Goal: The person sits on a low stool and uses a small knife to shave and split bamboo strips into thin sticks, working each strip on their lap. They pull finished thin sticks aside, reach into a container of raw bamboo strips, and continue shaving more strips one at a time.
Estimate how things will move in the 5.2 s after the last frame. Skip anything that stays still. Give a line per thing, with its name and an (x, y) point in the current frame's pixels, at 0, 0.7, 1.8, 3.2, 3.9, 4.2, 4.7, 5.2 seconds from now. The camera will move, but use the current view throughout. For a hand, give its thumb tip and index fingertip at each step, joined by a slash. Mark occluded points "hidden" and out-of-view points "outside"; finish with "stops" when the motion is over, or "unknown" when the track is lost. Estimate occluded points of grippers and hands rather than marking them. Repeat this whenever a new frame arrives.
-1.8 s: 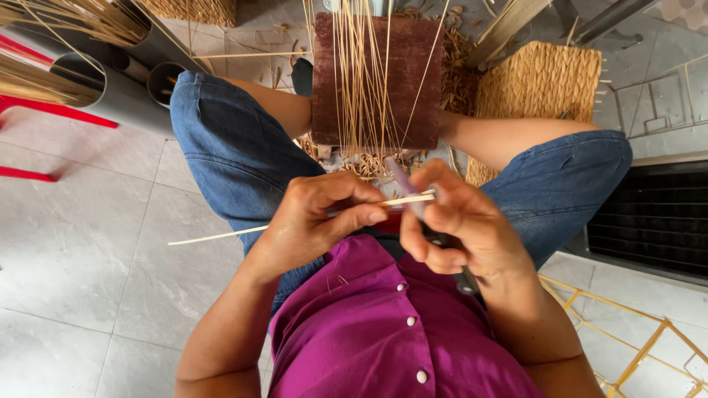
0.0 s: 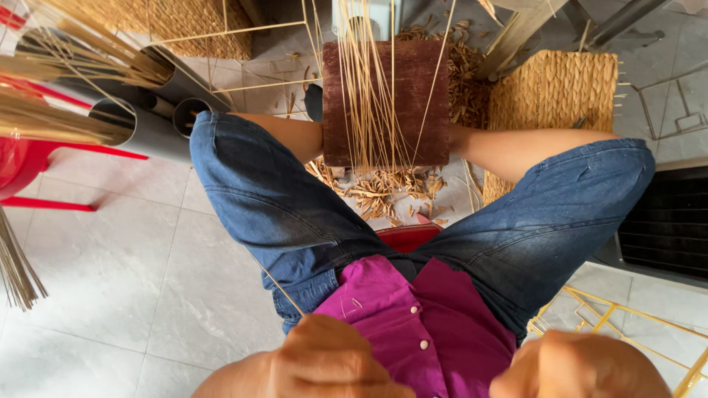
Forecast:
small black-handled knife: hidden (482, 244) (460, 214) (433, 257) (428, 260) (431, 261) (436, 255) (447, 237)
thin pale bamboo strip: (297, 307) (337, 254) (231, 199) (308, 244) (301, 251) (303, 250) (309, 251) (315, 243)
left hand: outside/(388, 387) (398, 243)/(396, 237) (145, 213)/(147, 205) (391, 210)/(397, 194) (390, 214)/(396, 200) (391, 215)/(396, 201) (400, 215)/(406, 201) (393, 209)/(401, 190)

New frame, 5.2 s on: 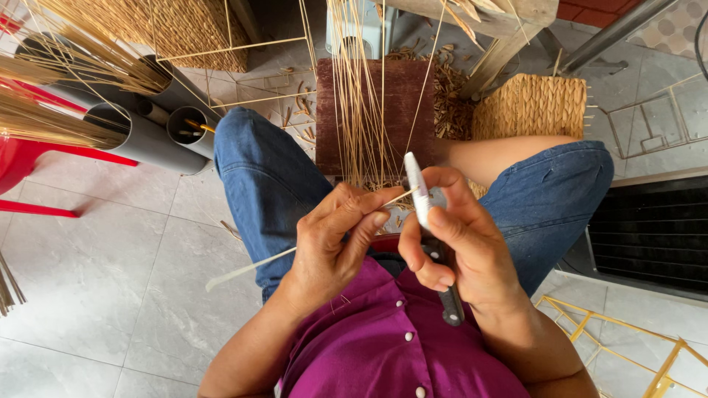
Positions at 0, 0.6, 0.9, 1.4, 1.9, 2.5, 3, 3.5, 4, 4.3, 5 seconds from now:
small black-handled knife: (433, 238) (436, 226) (407, 216) (384, 202) (399, 185) (363, 197) (418, 204) (423, 178) (443, 177) (447, 185) (432, 185)
thin pale bamboo strip: (308, 243) (343, 224) (370, 195) (465, 92) (438, 116) (382, 60) (352, 56) (395, 73) (386, 93) (386, 122) (338, 89)
thin pale bamboo strip: hidden hidden hidden hidden hidden hidden hidden (404, 94) (437, 97) (433, 98) (388, 60)
left hand: (382, 212)/(390, 194) (371, 216)/(383, 201) (382, 189)/(378, 143) (492, 52)/(492, 54) (418, 117)/(416, 114) unknown
right hand: (435, 209)/(414, 182) (437, 200)/(420, 173) (409, 190)/(391, 173) (369, 171)/(354, 170) (390, 146)/(381, 154) (352, 178)/(348, 179) (413, 181)/(403, 182) (412, 160)/(403, 162) (432, 162)/(428, 159) (435, 168)/(431, 165) (403, 186)/(405, 190)

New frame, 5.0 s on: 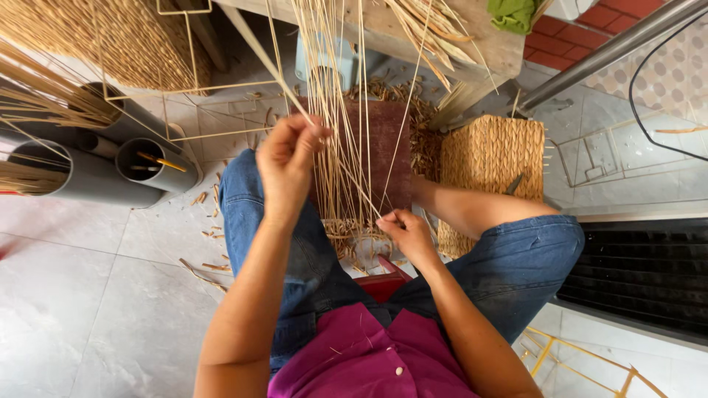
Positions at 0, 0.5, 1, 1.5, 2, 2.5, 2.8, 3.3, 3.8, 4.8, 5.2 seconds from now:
small black-handled knife: (407, 220) (397, 219) (459, 288) (454, 293) (447, 296) (447, 303) (445, 302) (448, 300) (451, 308) stops
thin pale bamboo strip: (313, 127) (346, 162) (429, 241) (425, 252) (427, 254) (427, 260) (427, 259) (431, 263) (427, 271) stops
left hand: (315, 128)/(318, 123) (334, 134)/(332, 90) (426, 246)/(443, 219) (421, 259)/(438, 233) (419, 261)/(431, 238) (410, 268)/(432, 245) (409, 267)/(429, 245) (412, 268)/(434, 247) (426, 275)/(436, 257) stops
right hand: (378, 221)/(379, 224) (393, 223)/(388, 217) (478, 291)/(465, 223) (474, 294)/(453, 233) (467, 296)/(449, 238) (465, 301)/(445, 246) (461, 301)/(443, 247) (465, 301)/(445, 249) (467, 305)/(441, 251) (467, 306)/(437, 256) (463, 304)/(439, 258)

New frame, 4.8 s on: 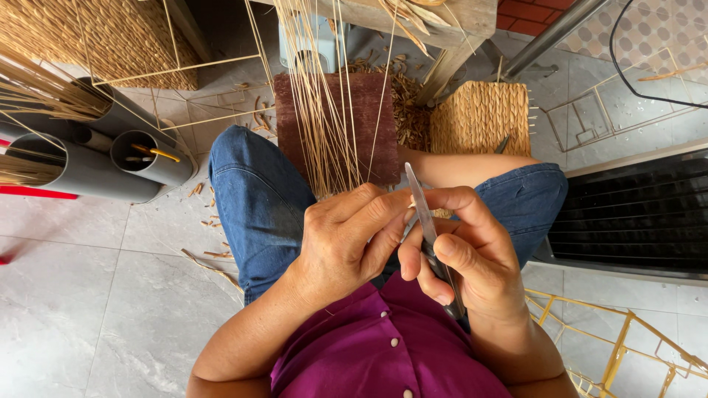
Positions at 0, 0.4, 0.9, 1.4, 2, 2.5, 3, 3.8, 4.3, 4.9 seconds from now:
small black-handled knife: (434, 243) (431, 243) (427, 240) (422, 234) (422, 226) (380, 230) (413, 197) (387, 232) (413, 226) (376, 208)
thin pale bamboo strip: (408, 210) (408, 211) (406, 213) (402, 206) (392, 207) (371, 142) (402, 150) (349, 105) (330, 93) (305, 78)
left hand: (408, 214)/(410, 193) (409, 216)/(410, 194) (406, 219)/(409, 196) (403, 214)/(402, 204) (387, 199)/(372, 166) (378, 96)/(359, 89) (394, 166)/(401, 144) unknown
right hand: (448, 237)/(419, 198) (445, 236)/(421, 199) (442, 233)/(421, 201) (435, 223)/(414, 194) (427, 210)/(413, 194) (370, 215)/(361, 207) (399, 165)/(392, 165) (377, 218)/(374, 217) (399, 204)/(386, 204) (362, 198)/(353, 200)

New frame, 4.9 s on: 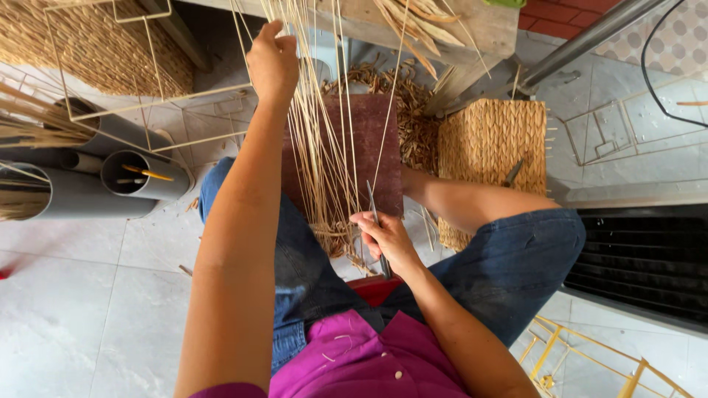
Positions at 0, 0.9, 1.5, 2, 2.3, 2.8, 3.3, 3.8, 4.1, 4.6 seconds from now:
small black-handled knife: (377, 230) (370, 162) (399, 195) (398, 204) (404, 194) (415, 193) (448, 284) (436, 296) (435, 299) (436, 303)
thin pale bamboo strip: (346, 94) (346, 94) (363, 111) (352, 94) (375, 118) (373, 200) (405, 252) (410, 262) (413, 261) (414, 266)
left hand: (298, 25)/(286, 13) (350, 149)/(352, 127) (379, 160)/(380, 146) (345, 84)/(352, 62) (327, 89)/(308, 41) (382, 178)/(382, 158) (416, 234)/(421, 214) (420, 255)/(419, 238) (416, 254)/(418, 238) (412, 261)/(419, 242)
right hand: (363, 220)/(354, 221) (350, 151)/(351, 158) (384, 193)/(384, 190) (381, 199)/(382, 196) (385, 187)/(385, 188) (406, 185)/(397, 180) (464, 277)/(452, 210) (450, 290)/(435, 232) (448, 293)/(435, 238) (451, 295)/(437, 243)

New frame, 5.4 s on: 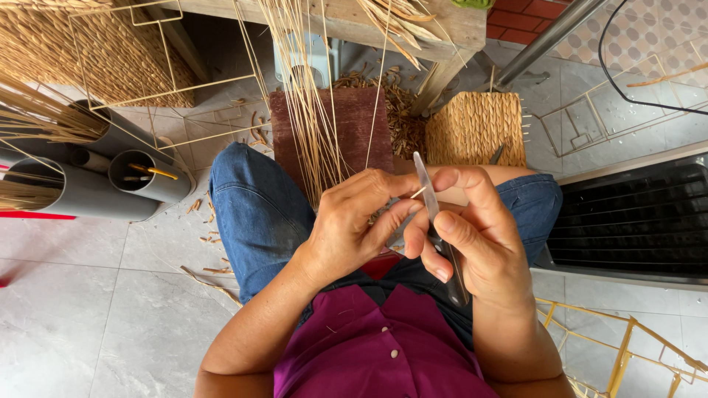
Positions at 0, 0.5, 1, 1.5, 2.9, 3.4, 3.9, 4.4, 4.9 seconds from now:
small black-handled knife: (439, 230) (435, 231) (434, 231) (434, 227) (433, 220) (431, 218) (431, 215) stops
thin pale bamboo strip: (413, 197) (411, 195) (411, 193) (410, 189) (416, 175) (424, 159) (433, 141) (438, 127) (444, 116)
left hand: (414, 210)/(414, 187) (412, 205)/(415, 188) (410, 205)/(409, 198) (406, 204)/(405, 195) (405, 199)/(406, 189) (404, 196)/(406, 189) (404, 194)/(406, 188) (400, 196)/(403, 189) (398, 196)/(400, 189)
right hand: (448, 215)/(433, 184) (441, 211)/(427, 182) (438, 211)/(420, 186) (435, 207)/(417, 180) (431, 196)/(418, 175) (429, 196)/(414, 178) (428, 195)/(414, 175) (427, 193)/(413, 175) (423, 190)/(410, 176)

